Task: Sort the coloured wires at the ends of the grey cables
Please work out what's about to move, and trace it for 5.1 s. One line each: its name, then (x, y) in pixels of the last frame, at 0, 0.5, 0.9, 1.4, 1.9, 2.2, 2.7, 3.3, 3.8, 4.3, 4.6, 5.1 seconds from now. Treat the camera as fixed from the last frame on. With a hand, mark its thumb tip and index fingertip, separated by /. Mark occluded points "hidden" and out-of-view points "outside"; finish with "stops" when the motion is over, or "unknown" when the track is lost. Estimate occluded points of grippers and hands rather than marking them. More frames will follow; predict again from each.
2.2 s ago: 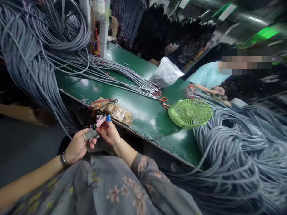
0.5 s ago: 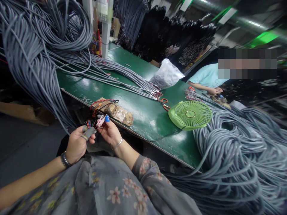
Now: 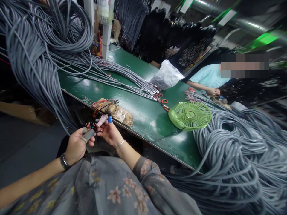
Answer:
grey cable with coloured wire ends: (88, 133) (93, 144) (89, 137) (89, 137) (88, 134) (90, 132) (90, 134) (90, 131) (90, 133) (83, 132) hidden hidden
left hand: (96, 132)/(91, 136) (101, 147)/(96, 146) (98, 136)/(93, 139) (97, 137)/(92, 141) (98, 134)/(94, 135) (101, 131)/(98, 134) (99, 134)/(95, 136) (95, 131)/(92, 134) (96, 134)/(92, 137) (93, 135)/(90, 136) (94, 131)/(94, 130) (95, 93)/(94, 91)
right hand: (105, 113)/(98, 123) (92, 139)/(97, 136) (97, 134)/(99, 135) (91, 132)/(97, 134) (103, 115)/(99, 125) (105, 113)/(101, 123) (107, 111)/(100, 121) (103, 114)/(99, 118) (106, 112)/(100, 119) (107, 119)/(104, 127) (115, 122)/(112, 126) (129, 103)/(128, 106)

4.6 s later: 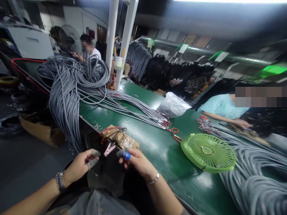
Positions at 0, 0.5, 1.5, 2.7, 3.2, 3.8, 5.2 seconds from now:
bunch of three grey cables: hidden (135, 116) (140, 122) (56, 184) (85, 173) (90, 182) (95, 171)
left hand: (100, 160)/(101, 158) (106, 120)/(106, 117) (129, 124)/(131, 123) outside (96, 174)/(96, 183) (104, 193)/(100, 193) (108, 176)/(100, 185)
right hand: (123, 152)/(119, 156) (137, 131)/(136, 133) (137, 130)/(137, 134) (140, 133)/(138, 132) (137, 146)/(136, 142) (94, 181)/(94, 184) (100, 174)/(106, 170)

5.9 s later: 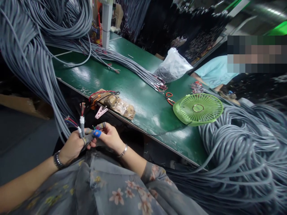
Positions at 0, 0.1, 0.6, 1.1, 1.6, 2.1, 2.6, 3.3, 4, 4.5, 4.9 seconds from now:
bunch of three grey cables: (83, 133) (83, 133) (80, 133) (83, 132) (76, 128) (79, 131) (80, 131) (78, 129) (85, 116) (85, 118) (79, 125)
left hand: (96, 137)/(94, 138) (96, 136)/(94, 139) (93, 136)/(91, 137) (96, 139)/(90, 142) (92, 130)/(88, 134) (95, 134)/(90, 139) (97, 134)/(91, 139) (92, 136)/(84, 140) (91, 125)/(90, 127) (91, 126)/(90, 128) (96, 132)/(87, 138)
right hand: (90, 133)/(97, 131) (88, 133)/(96, 131) (98, 123)/(101, 129) (87, 133)/(96, 133) (91, 129)/(96, 131) (84, 128)/(93, 130) (85, 128)/(94, 130) (106, 111)/(101, 122) (104, 103)/(98, 112) (106, 104)/(97, 113) (102, 107)/(98, 114)

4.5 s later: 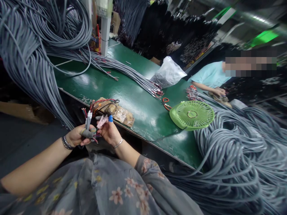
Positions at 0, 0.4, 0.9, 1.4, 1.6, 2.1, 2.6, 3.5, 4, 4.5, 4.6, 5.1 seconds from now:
bunch of three grey cables: (87, 127) (82, 135) (82, 132) (83, 133) (80, 135) (83, 131) (81, 134) (82, 131) (82, 137) (84, 138) (82, 137) (80, 137)
left hand: (94, 134)/(91, 136) (99, 142)/(90, 147) (100, 137)/(93, 141) (100, 138)/(93, 142) (98, 140)/(91, 144) (99, 135)/(92, 138) (99, 138)/(91, 142) (99, 134)/(92, 138) (99, 142)/(92, 145) (101, 142)/(93, 145) (100, 140)/(93, 143) (98, 140)/(90, 144)
right hand: (107, 111)/(98, 121) (103, 115)/(99, 122) (104, 113)/(100, 121) (107, 112)/(100, 121) (103, 112)/(99, 121) (105, 113)/(100, 121) (104, 112)/(100, 121) (104, 111)/(97, 119) (92, 137)/(96, 137) (92, 136)/(98, 137) (92, 136)/(98, 137) (90, 134)/(95, 135)

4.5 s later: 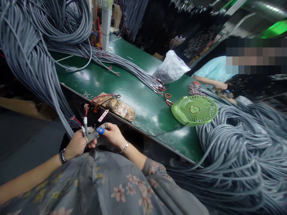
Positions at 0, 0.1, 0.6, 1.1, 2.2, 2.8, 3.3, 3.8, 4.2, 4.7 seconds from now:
bunch of three grey cables: (86, 131) (84, 131) (82, 130) (80, 130) (85, 123) (80, 125) (83, 124) (84, 132) (88, 131) (88, 131)
left hand: (102, 135)/(95, 139) (101, 133)/(94, 137) (100, 134)/(92, 138) (99, 133)/(92, 135) (102, 127)/(95, 132) (99, 129)/(92, 133) (100, 128)/(94, 130) (99, 135)/(95, 139) (101, 136)/(96, 141) (103, 137)/(97, 141)
right hand: (93, 130)/(99, 131) (93, 130)/(99, 131) (92, 128)/(97, 130) (93, 128)/(97, 130) (107, 105)/(99, 115) (104, 108)/(99, 115) (104, 108)/(100, 114) (96, 126)/(99, 128) (94, 126)/(98, 128) (91, 130)/(99, 130)

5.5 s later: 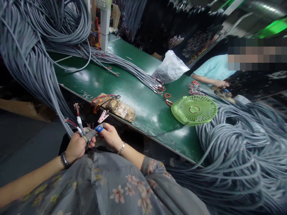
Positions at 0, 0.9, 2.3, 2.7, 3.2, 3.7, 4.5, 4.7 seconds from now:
bunch of three grey cables: (82, 131) (86, 126) (81, 127) (91, 134) (88, 133) (80, 129) (84, 126) (80, 128)
left hand: (99, 133)/(92, 137) (104, 129)/(97, 133) (100, 130)/(93, 133) (105, 140)/(97, 144) (103, 137)/(96, 141) (98, 132)/(93, 135) (102, 130)/(97, 133) (100, 132)/(95, 133)
right hand: (93, 127)/(98, 131) (107, 106)/(100, 114) (105, 111)/(99, 122) (93, 132)/(98, 131) (93, 131)/(100, 131) (106, 115)/(107, 124) (106, 107)/(101, 117) (105, 108)/(102, 117)

